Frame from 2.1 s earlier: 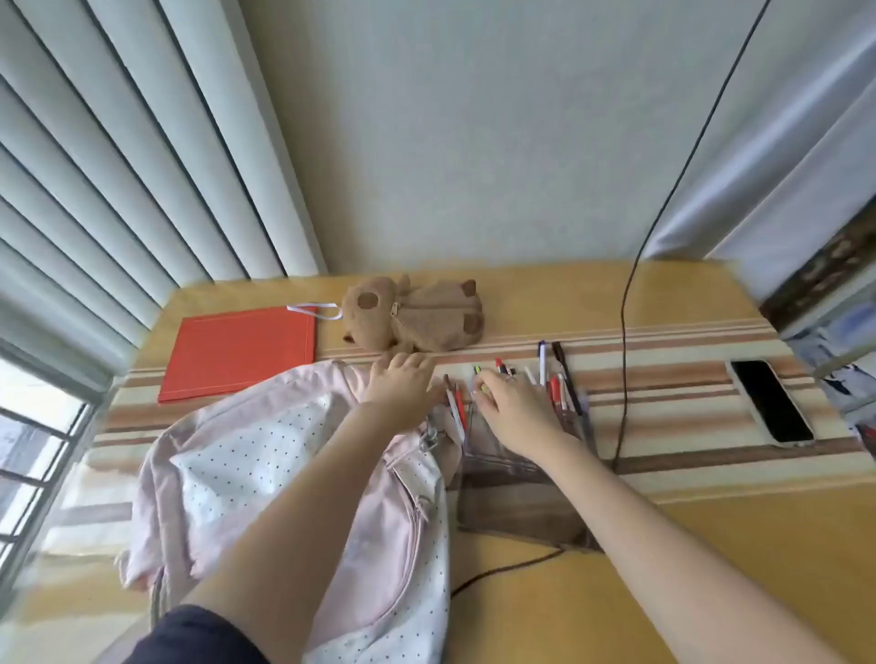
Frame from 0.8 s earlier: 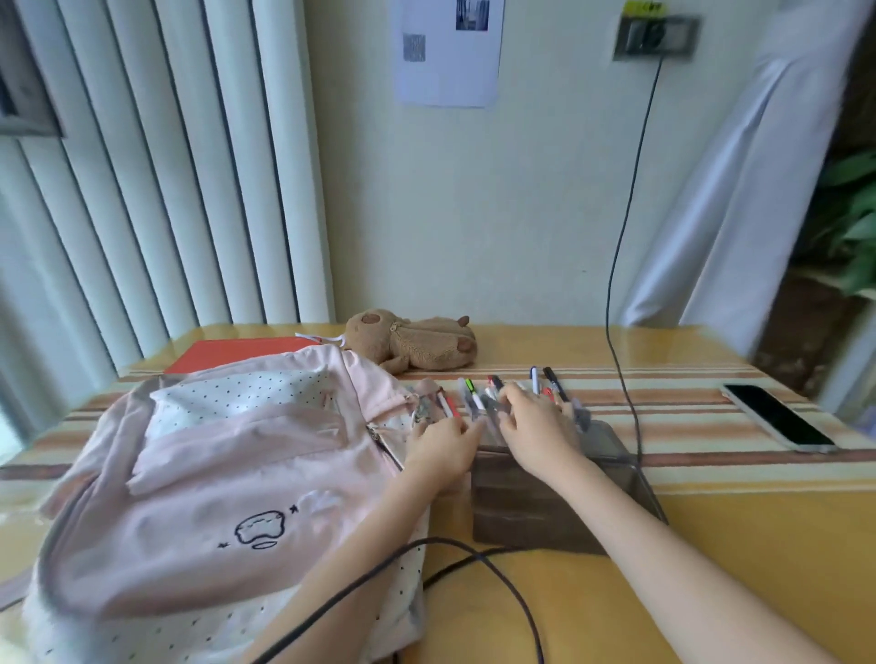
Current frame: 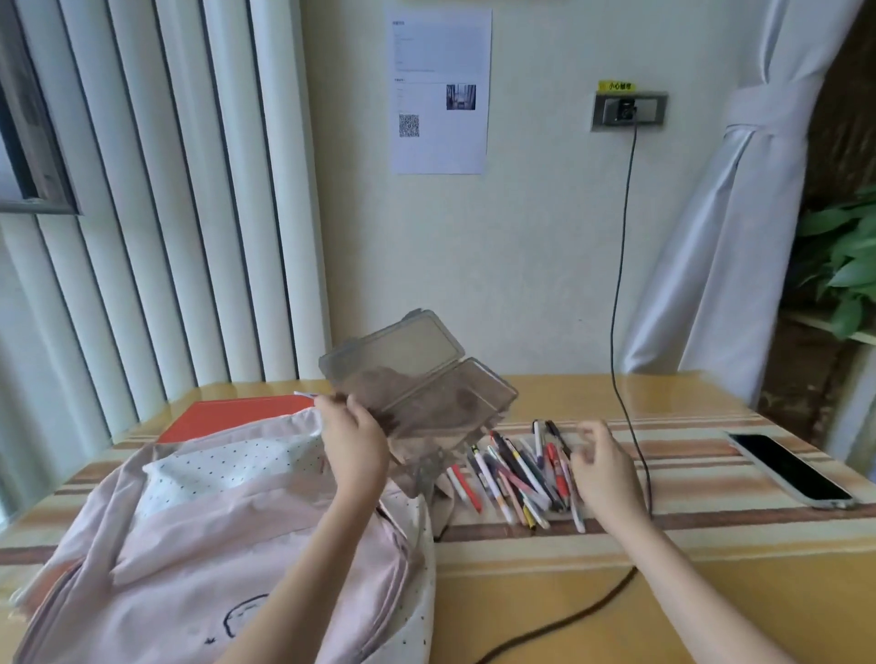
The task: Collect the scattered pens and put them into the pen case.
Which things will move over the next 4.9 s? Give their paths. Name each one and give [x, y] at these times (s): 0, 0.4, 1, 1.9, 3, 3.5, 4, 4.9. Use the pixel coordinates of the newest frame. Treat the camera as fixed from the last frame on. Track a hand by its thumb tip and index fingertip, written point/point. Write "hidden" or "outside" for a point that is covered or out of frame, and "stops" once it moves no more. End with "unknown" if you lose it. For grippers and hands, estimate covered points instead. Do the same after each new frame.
translucent gray pen case: [424, 394] [408, 416] [416, 414] [460, 455] [464, 463] [461, 458] [462, 465] [410, 427]
bunch of pens with black marker and red pens: [558, 465] [550, 443] [550, 441] [534, 419] [447, 459] [442, 476] [458, 483] [425, 450]
left hand: [348, 394]/[348, 395] [344, 427]/[345, 430] [361, 417]/[364, 418] [393, 415]/[398, 415] [402, 417]/[407, 423] [400, 419]/[401, 429] [400, 419]/[401, 427] [345, 403]/[351, 409]
right hand: [574, 445]/[575, 427] [536, 455]/[574, 448] [520, 450]/[537, 457] [508, 435]/[502, 433] [460, 458]/[444, 430] [429, 498]/[428, 486] [453, 480]/[453, 459] [503, 475]/[518, 466]

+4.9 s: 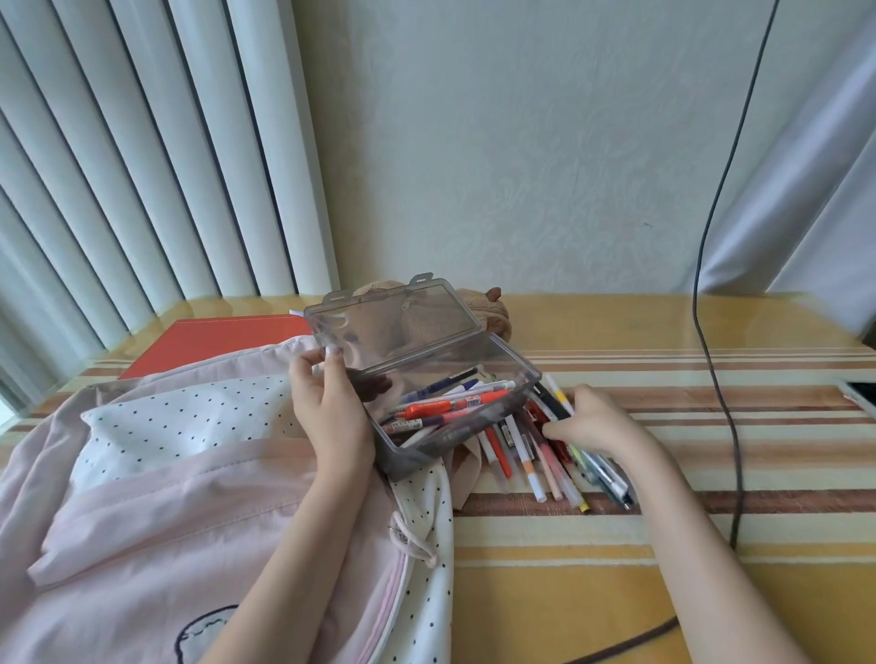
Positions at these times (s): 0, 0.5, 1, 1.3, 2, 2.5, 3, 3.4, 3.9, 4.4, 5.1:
translucent gray pen case: [424, 379] [440, 386] [502, 438] [502, 434] [499, 429] [496, 421] [463, 389] [395, 375] [398, 377] [470, 444] [477, 463]
bunch of pens with black marker and red pens: [445, 404] [458, 415] [499, 466] [497, 467] [523, 469] [525, 462] [491, 427] hidden hidden hidden hidden
bunch of black, yellow-green and purple pens: [582, 441] [606, 371] [524, 353] [490, 407] [498, 446] [490, 440] [465, 407] [408, 384] [408, 386] [458, 459] hidden
bunch of white, pink and yellow pens: [542, 468] [542, 468] [542, 468] [542, 468] [542, 468] [542, 468] [542, 468] [543, 454] [564, 432] [646, 312] [478, 469]
left hand: [335, 342]/[343, 351] [353, 341]/[359, 356] [415, 360]/[421, 371] [418, 358]/[420, 375] [410, 359]/[412, 374] [406, 359]/[408, 373] [374, 342]/[376, 358] [298, 345]/[301, 351] [302, 340]/[306, 350] [397, 355]/[400, 373] [405, 362]/[404, 379]
right hand: [543, 429]/[562, 415] [578, 359]/[577, 353] [493, 367]/[495, 356] [479, 432]/[477, 406] [530, 444]/[521, 431] [504, 397]/[492, 398] [556, 346]/[540, 334] [504, 426]/[532, 384] [530, 402]/[532, 408] [626, 256]/[651, 280] [444, 466]/[411, 424]

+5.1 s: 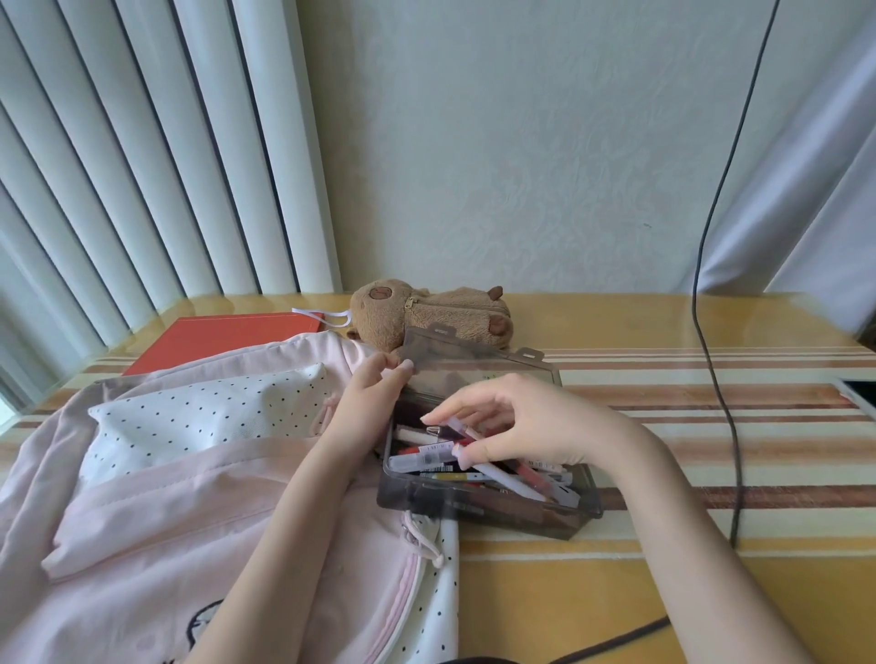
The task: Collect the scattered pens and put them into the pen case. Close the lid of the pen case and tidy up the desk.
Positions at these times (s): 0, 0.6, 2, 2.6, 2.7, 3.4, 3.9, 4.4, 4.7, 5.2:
translucent gray pen case: [482, 459] [481, 453] [373, 376] [462, 433] [460, 433] [568, 451] [584, 472] [584, 472] [584, 472] [572, 457]
bunch of white, pink and yellow pens: [486, 463] [479, 459] [378, 380] [419, 440] [417, 437] hidden hidden hidden hidden hidden
bunch of red, gray and lime-green pens: hidden hidden [522, 362] [411, 398] [441, 424] [563, 481] [652, 534] stops
left hand: [410, 359]/[409, 376] [409, 358]/[411, 376] [276, 345]/[285, 350] [387, 364]/[392, 372] [387, 363]/[391, 371] [494, 371]/[501, 380] [569, 439]/[585, 420] [570, 457]/[594, 442] [573, 445]/[581, 435] [492, 376]/[486, 376]
right hand: [451, 461]/[418, 420] [481, 450]/[469, 440] [498, 339]/[514, 364] [413, 429]/[417, 402] [425, 435]/[406, 395] [558, 410]/[525, 393] [585, 428]/[585, 392] [604, 435]/[594, 421] [619, 441]/[601, 445] [619, 416]/[664, 387]

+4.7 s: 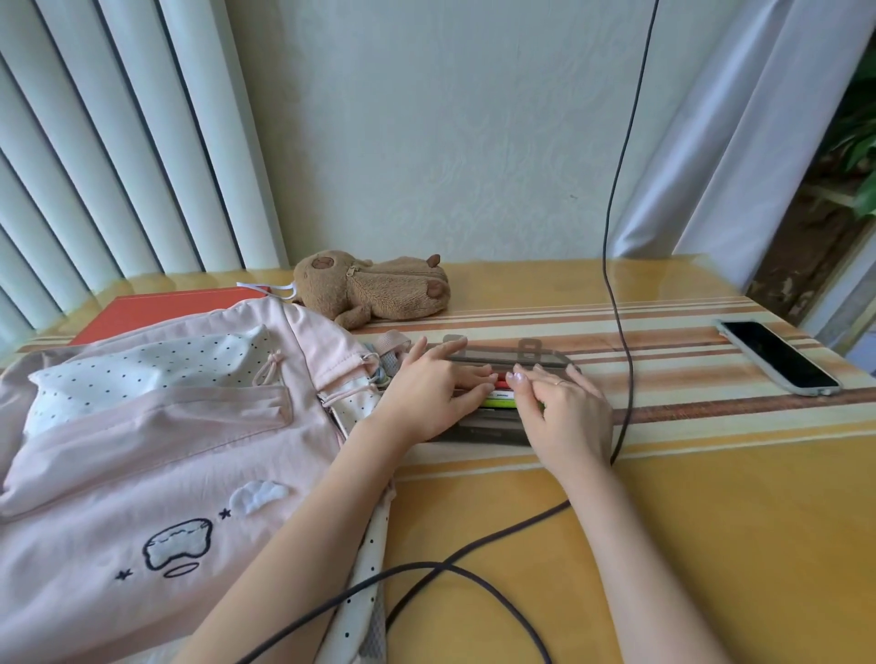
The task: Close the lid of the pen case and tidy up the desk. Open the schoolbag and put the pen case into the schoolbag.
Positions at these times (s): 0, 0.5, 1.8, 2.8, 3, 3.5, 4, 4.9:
translucent gray pen case: [495, 397] [484, 384] [485, 383] [482, 378] [483, 378] [488, 385] stops
pink polka-dot backpack: [185, 470] [185, 470] [185, 470] [185, 470] [185, 470] [192, 496] [207, 490] [228, 467]
left hand: [489, 378]/[499, 372] [422, 326]/[420, 331] [456, 371]/[468, 366] [445, 390]/[454, 351] [436, 389]/[452, 354] [345, 452]/[329, 443] [348, 497]/[335, 526] [155, 575]/[81, 631]
right hand: [525, 371]/[516, 380] [525, 351]/[562, 325] [528, 362]/[547, 331] [513, 390]/[520, 351] [517, 394]/[523, 351] [366, 458]/[321, 445] [374, 455]/[332, 460] [322, 446]/[311, 457]

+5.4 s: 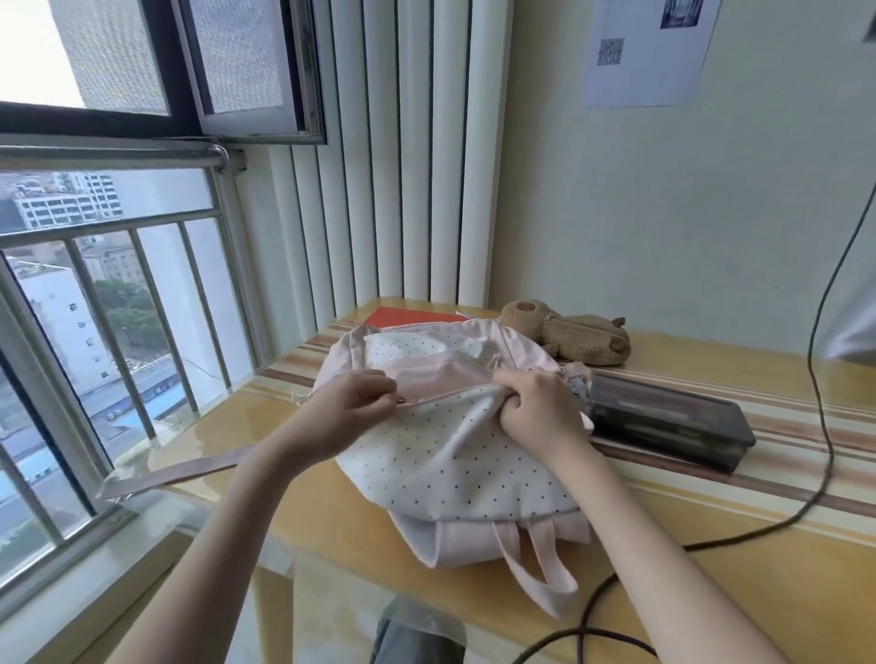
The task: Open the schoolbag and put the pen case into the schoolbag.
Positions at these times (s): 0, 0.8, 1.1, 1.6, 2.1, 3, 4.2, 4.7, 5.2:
translucent gray pen case: [667, 420] [667, 420] [667, 420] [667, 420] [667, 420] [655, 425] [521, 382] [442, 358] [439, 356]
pink polka-dot backpack: [452, 427] [456, 443] [461, 450] [458, 442] [459, 456] [445, 455] [447, 442] [461, 440] [456, 448]
left hand: [398, 397]/[373, 418] [320, 342]/[321, 354] [332, 362]/[328, 371] [388, 453]/[387, 436] [366, 313]/[363, 305] [448, 384]/[438, 357] [439, 267]/[425, 275] [422, 266]/[423, 275] [435, 279]/[427, 288]
right hand: [520, 401]/[498, 406] [351, 442]/[400, 455] [427, 463]/[421, 461] [497, 374]/[504, 370] [453, 388]/[446, 339] [630, 452]/[620, 369] [508, 391]/[509, 331] [416, 348]/[430, 331] [435, 363]/[431, 324]

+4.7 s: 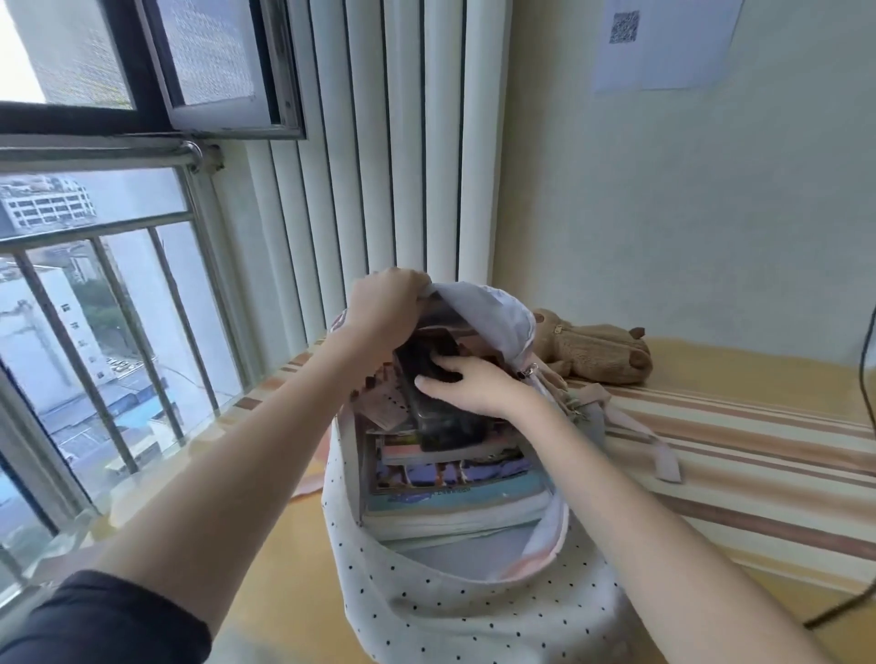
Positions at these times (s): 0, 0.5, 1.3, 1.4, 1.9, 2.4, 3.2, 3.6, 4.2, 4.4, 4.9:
translucent gray pen case: [442, 393] [439, 390] [451, 413] [451, 413] hidden hidden hidden hidden hidden hidden hidden
pink polka-dot backpack: [465, 479] [462, 489] [464, 485] [463, 490] [453, 504] [454, 496] [454, 492] [459, 510] [466, 495] [465, 494] [456, 495]
left hand: [417, 283]/[417, 293] [432, 298]/[423, 308] [370, 371]/[370, 328] [366, 381]/[386, 362] [328, 486]/[388, 501] [332, 440]/[319, 466] [308, 424]/[322, 411] [411, 436]/[414, 442] [449, 495]/[391, 503] [557, 471]/[492, 495] [563, 506]/[526, 505]
right hand: [411, 384]/[427, 358] [435, 400]/[429, 351] [525, 387]/[543, 326] [519, 373]/[541, 300] [513, 419]/[487, 410] [381, 461]/[395, 480] [334, 484]/[364, 538] [514, 451]/[550, 520] [637, 419]/[635, 446] [598, 382]/[598, 422] [559, 353]/[556, 382]

